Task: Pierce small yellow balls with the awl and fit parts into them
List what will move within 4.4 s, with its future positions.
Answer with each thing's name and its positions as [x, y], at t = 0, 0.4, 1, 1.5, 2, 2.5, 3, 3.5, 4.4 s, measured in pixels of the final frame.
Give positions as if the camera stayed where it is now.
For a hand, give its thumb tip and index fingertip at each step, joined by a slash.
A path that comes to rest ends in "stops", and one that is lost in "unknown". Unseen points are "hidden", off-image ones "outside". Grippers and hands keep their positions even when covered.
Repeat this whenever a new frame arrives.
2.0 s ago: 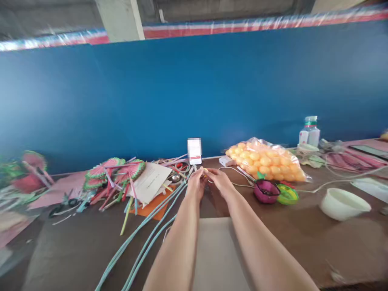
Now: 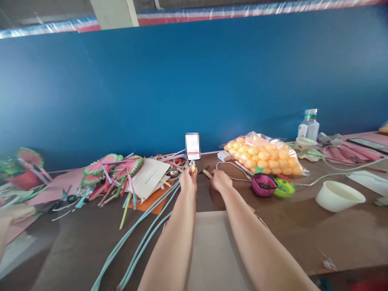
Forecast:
wooden-handled hammer: [226, 188] [225, 179] [225, 180] [225, 180] [229, 188] [227, 195] stops
right hand: [210, 179]/[211, 175] [211, 167]/[207, 159] [208, 169]/[203, 163] [208, 169]/[202, 162] [214, 176]/[212, 171] [209, 168]/[206, 163] [218, 143]/[216, 142] [265, 185]/[267, 186] [268, 186]/[267, 186]

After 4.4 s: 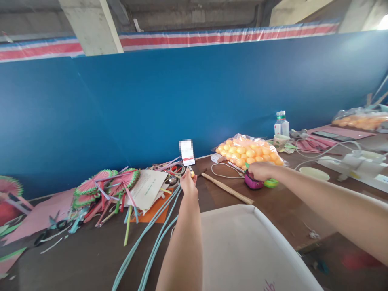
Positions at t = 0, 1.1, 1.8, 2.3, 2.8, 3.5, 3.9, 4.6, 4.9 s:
right hand: [259, 179]/[258, 179] [230, 162]/[231, 163] [203, 166]/[204, 165] [196, 171]/[197, 170] stops

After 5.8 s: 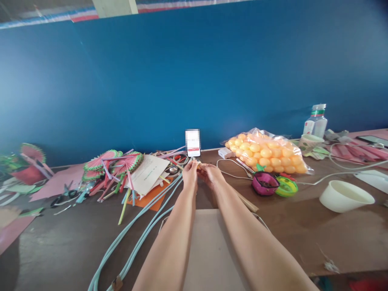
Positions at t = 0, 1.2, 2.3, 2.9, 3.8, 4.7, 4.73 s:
left hand: [196, 161]/[197, 161] [195, 160]/[197, 160] [196, 158]/[198, 163] [198, 159]/[198, 163] [195, 160]/[197, 161] [189, 161]/[193, 162] [188, 161]/[192, 162]
right hand: [198, 164]/[201, 165] [201, 160]/[203, 164] [204, 162]/[205, 165] [204, 162]/[206, 165] [199, 160]/[200, 164] [204, 160]/[205, 163] [205, 161]/[206, 162]

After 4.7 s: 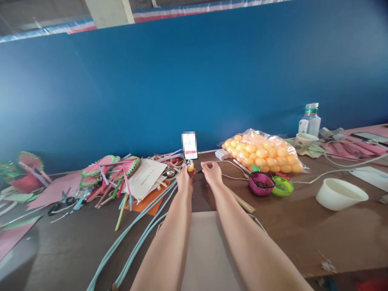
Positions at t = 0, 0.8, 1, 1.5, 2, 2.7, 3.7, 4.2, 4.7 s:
wooden-handled hammer: [233, 194] [222, 184] [220, 180] [220, 183] [219, 182] [218, 181] [215, 180] stops
right hand: [202, 163]/[203, 164] [209, 172]/[206, 165] [208, 167]/[204, 159] [206, 170]/[200, 164] stops

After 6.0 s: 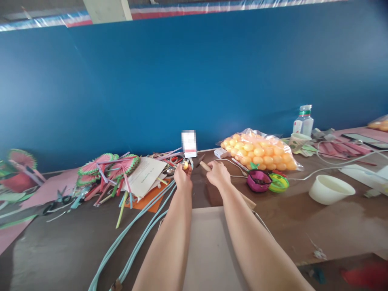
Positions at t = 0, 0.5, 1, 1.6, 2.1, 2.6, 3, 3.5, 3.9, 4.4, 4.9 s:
wooden-handled hammer: [226, 184] [248, 204] stops
small yellow ball: [186, 166] [192, 164] [197, 161] stops
left hand: [180, 164]/[182, 164] [188, 160]/[188, 159] [193, 158]/[194, 156] stops
right hand: [209, 173]/[207, 166] [200, 166]/[198, 164] [198, 161]/[196, 159] [199, 160]/[196, 159] [200, 160]/[197, 159] [200, 158]/[198, 160] [198, 160]/[197, 160] stops

